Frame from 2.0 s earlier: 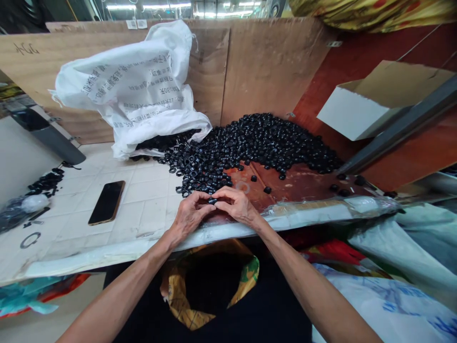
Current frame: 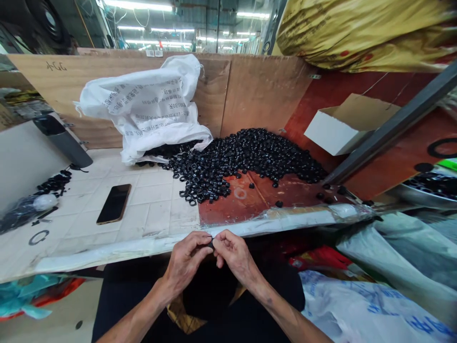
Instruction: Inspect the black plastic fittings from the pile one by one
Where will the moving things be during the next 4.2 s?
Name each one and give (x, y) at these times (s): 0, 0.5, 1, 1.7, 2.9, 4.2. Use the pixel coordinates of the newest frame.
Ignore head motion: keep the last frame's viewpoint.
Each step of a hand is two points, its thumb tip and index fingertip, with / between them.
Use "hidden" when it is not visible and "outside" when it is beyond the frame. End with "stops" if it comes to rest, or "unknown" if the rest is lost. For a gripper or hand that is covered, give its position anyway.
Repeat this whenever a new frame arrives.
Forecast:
left hand: (211, 249)/(210, 243) (210, 266)/(222, 264) (209, 207)/(213, 199) (216, 207)/(213, 201) (220, 209)/(216, 203) (217, 209)/(215, 205)
right hand: (215, 241)/(215, 246) (215, 251)/(219, 263) (231, 198)/(225, 188) (220, 207)/(218, 200) (218, 207)/(219, 204) (220, 207)/(222, 215)

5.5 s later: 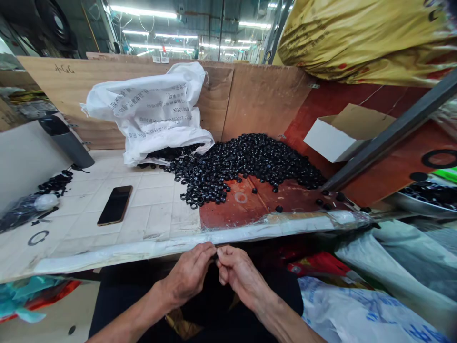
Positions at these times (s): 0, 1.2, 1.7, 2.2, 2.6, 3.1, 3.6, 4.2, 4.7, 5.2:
black plastic fitting: hidden (203, 210) (204, 209) (204, 212) (205, 210) (204, 210) (208, 224) hidden hidden hidden
left hand: (206, 263)/(218, 254) (201, 217)/(203, 207) (202, 215)/(202, 206) (205, 217)/(207, 212) (204, 216)/(207, 208) (203, 215)/(205, 207) (205, 231)/(208, 224) (202, 211)/(202, 204) (204, 212)/(206, 205) (208, 210)/(210, 204)
right hand: (216, 251)/(221, 263) (207, 212)/(209, 210) (207, 212)/(207, 207) (206, 208)/(212, 220) (207, 211)/(207, 216) (207, 212)/(210, 221) (209, 226)/(209, 226) (225, 207)/(222, 201) (218, 203)/(216, 200) (214, 207)/(213, 202)

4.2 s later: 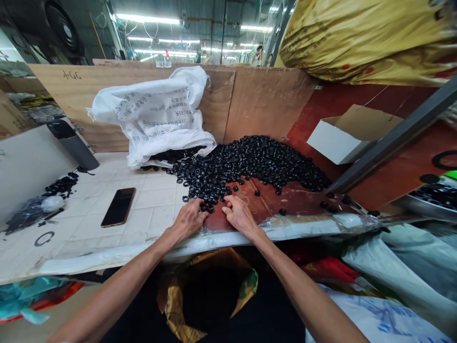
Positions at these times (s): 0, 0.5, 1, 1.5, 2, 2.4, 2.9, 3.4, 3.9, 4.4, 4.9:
left hand: (204, 213)/(204, 206) (206, 214)/(208, 206) (210, 212)/(213, 206) (214, 212)/(212, 206) (214, 213)/(214, 208) (214, 215)/(214, 210) (214, 215)/(213, 209) (214, 221)/(215, 216) (216, 238)/(213, 227) (213, 212)/(212, 204) (215, 211)/(212, 201)
right hand: (227, 208)/(224, 203) (220, 205)/(218, 201) (216, 208)/(215, 203) (216, 210)/(216, 206) (217, 208)/(217, 204) (218, 205)/(220, 217) (218, 207)/(219, 217) (218, 217)/(217, 216) (230, 217)/(231, 219) (226, 200)/(224, 197) (220, 206)/(217, 202)

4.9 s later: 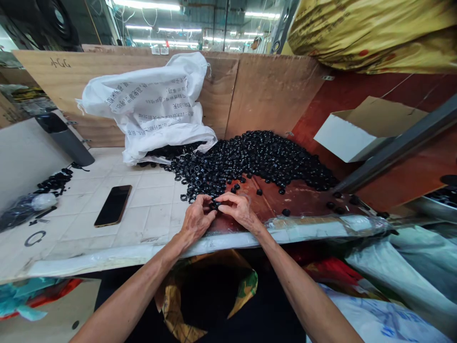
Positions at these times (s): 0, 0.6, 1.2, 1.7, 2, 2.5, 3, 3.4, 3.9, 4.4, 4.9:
black plastic fitting: (214, 205) (218, 208) (220, 211) (216, 227) (219, 230) hidden hidden hidden hidden hidden hidden
left hand: (214, 212)/(211, 201) (218, 213)/(218, 207) (218, 217)/(219, 211) (215, 233)/(216, 227) (216, 237)/(216, 229) (208, 223)/(202, 219) (206, 209)/(207, 202) (203, 211)/(206, 205) (207, 212)/(210, 207) (214, 214)/(210, 205) (215, 212)/(215, 205)
right hand: (220, 207)/(216, 202) (220, 201)/(221, 211) (227, 215)/(226, 224) (219, 228)/(219, 229) (220, 234)/(220, 232) (246, 191)/(257, 181) (219, 208)/(216, 191) (213, 216)/(209, 212) (222, 211)/(218, 208) (219, 210)/(219, 208) (218, 208)/(218, 209)

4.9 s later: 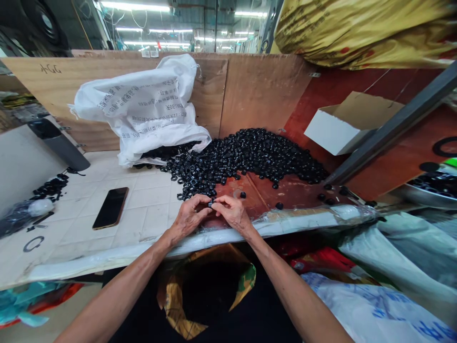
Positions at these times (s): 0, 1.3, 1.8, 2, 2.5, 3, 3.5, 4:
black plastic fitting: (211, 205) (210, 203) (209, 203) (214, 217) (211, 250) (217, 266) (216, 277) hidden
left hand: (210, 209)/(210, 203) (209, 208)/(209, 202) (208, 209)/(209, 203) (211, 223)/(215, 217) (210, 257)/(212, 249) (211, 270)/(221, 261) (211, 275)/(217, 264) (198, 202)/(198, 200)
right hand: (213, 205)/(214, 206) (212, 207)/(214, 210) (215, 209)/(213, 204) (218, 218)/(216, 223) (215, 250)/(213, 255) (218, 255)/(219, 264) (220, 260)/(221, 271) (245, 198)/(240, 196)

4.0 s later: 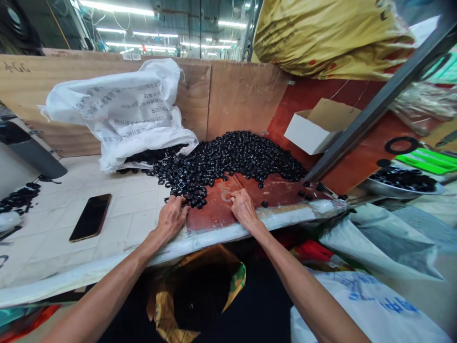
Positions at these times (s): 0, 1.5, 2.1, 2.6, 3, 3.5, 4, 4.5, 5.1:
left hand: (187, 206)/(186, 203) (198, 211)/(199, 207) (198, 212)/(199, 208) (196, 210)/(197, 206) (197, 212)/(199, 209) (193, 229)/(191, 229) (194, 210)/(197, 204) (202, 208)/(201, 203) (200, 208)/(202, 202)
right hand: (233, 199)/(228, 198) (201, 207)/(199, 206) (202, 206)/(203, 215) (200, 210)/(205, 215) (201, 210)/(201, 210) (207, 214)/(209, 215) (204, 201)/(204, 198) (203, 204)/(202, 202) (202, 203)/(206, 210)

